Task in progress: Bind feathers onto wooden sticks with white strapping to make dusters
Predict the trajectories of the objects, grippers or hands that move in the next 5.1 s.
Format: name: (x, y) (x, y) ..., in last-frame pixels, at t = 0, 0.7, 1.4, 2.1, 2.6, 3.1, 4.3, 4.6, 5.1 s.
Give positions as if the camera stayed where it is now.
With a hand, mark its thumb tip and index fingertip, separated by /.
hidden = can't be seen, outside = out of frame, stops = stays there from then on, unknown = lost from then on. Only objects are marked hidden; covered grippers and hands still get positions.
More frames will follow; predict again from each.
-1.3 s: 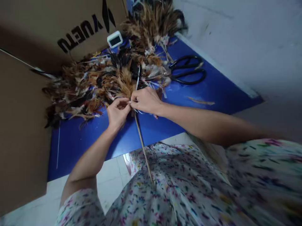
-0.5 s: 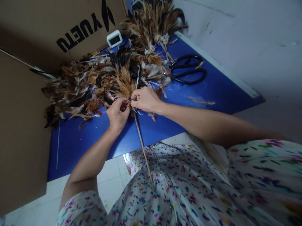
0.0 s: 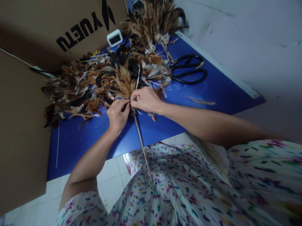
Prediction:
white strapping strip: (136, 108) (132, 104) (131, 103) (130, 103) (130, 102) (130, 103) (133, 105) stops
left hand: (128, 103)/(130, 102) (131, 103)/(129, 106) (131, 104)/(129, 105) (130, 103)/(129, 105) (129, 105)/(129, 105) (129, 105)/(128, 106) stops

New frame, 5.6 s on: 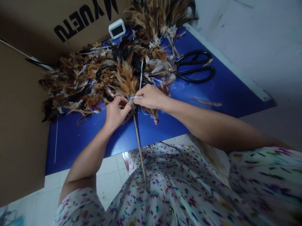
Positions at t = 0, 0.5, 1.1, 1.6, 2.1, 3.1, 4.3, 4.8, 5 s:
feather duster on wooden stick: (132, 99) (132, 99) (132, 100) (132, 101) (126, 96) (79, 78) (91, 89) stops
large black scissors: (185, 68) (185, 68) (185, 68) (185, 68) (185, 68) (183, 71) (218, 80) (138, 115) (134, 112)
white strapping strip: (135, 98) (134, 98) (135, 99) (136, 100) (134, 102) (123, 95) (118, 98) (117, 102) (116, 103)
left hand: (130, 104)/(128, 104) (131, 104)/(129, 105) (128, 105)/(128, 106) (128, 105)/(127, 104) (126, 97)/(122, 97) (85, 77)/(85, 84) (89, 85)/(94, 92) (89, 87)/(93, 92) (90, 88)/(93, 92)
right hand: (135, 100)/(138, 104) (135, 100)/(138, 104) (139, 100)/(137, 102) (140, 99)/(137, 102) (130, 95)/(134, 102) (186, 66)/(177, 66) (200, 92)/(190, 77) (136, 123)/(137, 109) (135, 120)/(135, 105)

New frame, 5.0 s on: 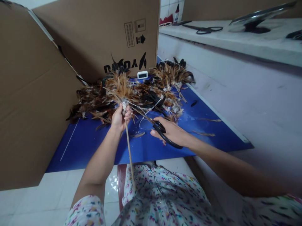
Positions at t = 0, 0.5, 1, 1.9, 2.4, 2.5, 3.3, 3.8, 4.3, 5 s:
feather duster on wooden stick: (124, 104) (127, 106) (129, 107) (132, 108) (125, 106) (127, 106) (137, 107) (142, 105) (136, 107) (131, 108)
large black scissors: (156, 126) (153, 122) (151, 120) (153, 120) (179, 118) (184, 118) (192, 116) stops
white strapping strip: (141, 117) (141, 120) (144, 122) stops
left hand: (122, 103)/(125, 107) (125, 105)/(129, 108) (127, 106)/(131, 109) (130, 106)/(133, 110) (125, 104)/(126, 108) (126, 106)/(126, 107) (139, 111)/(133, 108) (140, 109)/(139, 111) (137, 107)/(137, 113) (129, 106)/(134, 110)
right hand: (152, 133)/(152, 123) (148, 129)/(151, 117) (147, 127)/(151, 115) (150, 125)/(152, 115) unknown

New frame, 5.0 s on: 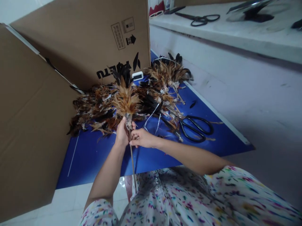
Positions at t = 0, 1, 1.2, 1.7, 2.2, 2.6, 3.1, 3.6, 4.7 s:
feather duster on wooden stick: (128, 118) (112, 114) (107, 115) (115, 117) (119, 116) (121, 112) (133, 105) (139, 108) (146, 115)
brown and dark feather tuft: hidden hidden hidden (139, 107) (145, 102) (147, 94) (158, 89) (160, 106) (153, 111)
left hand: (126, 117)/(132, 119) (114, 113)/(114, 119) (109, 112)/(109, 119) (117, 114)/(116, 119) (121, 114)/(119, 119) (123, 109)/(122, 114) (136, 104)/(134, 109) (141, 106)/(140, 111) (151, 119)/(150, 120)
right hand: (130, 145)/(132, 142) (146, 118)/(142, 120) (143, 114)/(140, 115) (140, 111)/(138, 111) (143, 104)/(143, 101) (146, 101)/(147, 96) (152, 95)/(158, 102) (153, 112)/(151, 109) (146, 115)/(149, 118)

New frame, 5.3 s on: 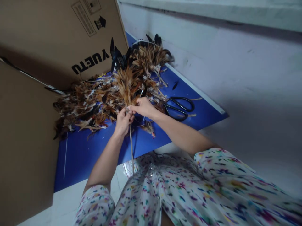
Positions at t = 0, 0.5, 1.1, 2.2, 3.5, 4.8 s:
feather duster on wooden stick: (129, 108) (119, 108) (120, 109) (124, 108) (127, 109) (116, 107)
brown feather tuft with pink tip: (148, 127) (149, 129) (139, 112) (128, 104) hidden hidden
left hand: (135, 110)/(132, 110) (124, 108)/(122, 110) (123, 109)/(122, 111) (127, 111)/(127, 110) (130, 113)/(129, 114) (119, 107)/(117, 113)
right hand: (129, 106)/(133, 110) (145, 122)/(149, 123) (141, 117)/(147, 118) (126, 109)/(129, 109) (122, 108)/(124, 106) (109, 107)/(115, 108)

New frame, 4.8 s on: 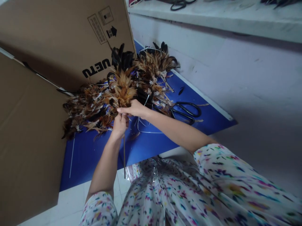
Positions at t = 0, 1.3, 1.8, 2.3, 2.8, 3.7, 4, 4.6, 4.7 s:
feather duster on wooden stick: (124, 110) (114, 113) (114, 113) (116, 114) (121, 114) (123, 114) stops
small brown feather tuft: hidden (135, 106) (135, 104) (142, 85) (130, 104) (128, 107) (128, 107) hidden hidden
left hand: (128, 110)/(125, 116) (116, 111)/(118, 115) (116, 111)/(118, 115) (118, 111)/(120, 115) (122, 112)/(126, 116) (125, 112)/(125, 119) (127, 113)/(129, 119) (124, 113)/(126, 117) (125, 114)/(126, 118)
right hand: (118, 110)/(123, 111) (138, 107)/(136, 108) (137, 102)/(137, 100) (141, 91)/(145, 94) (127, 109)/(129, 109) (128, 113)/(131, 113) (128, 113)/(131, 113) (126, 112)/(129, 113) (124, 116)/(125, 117)

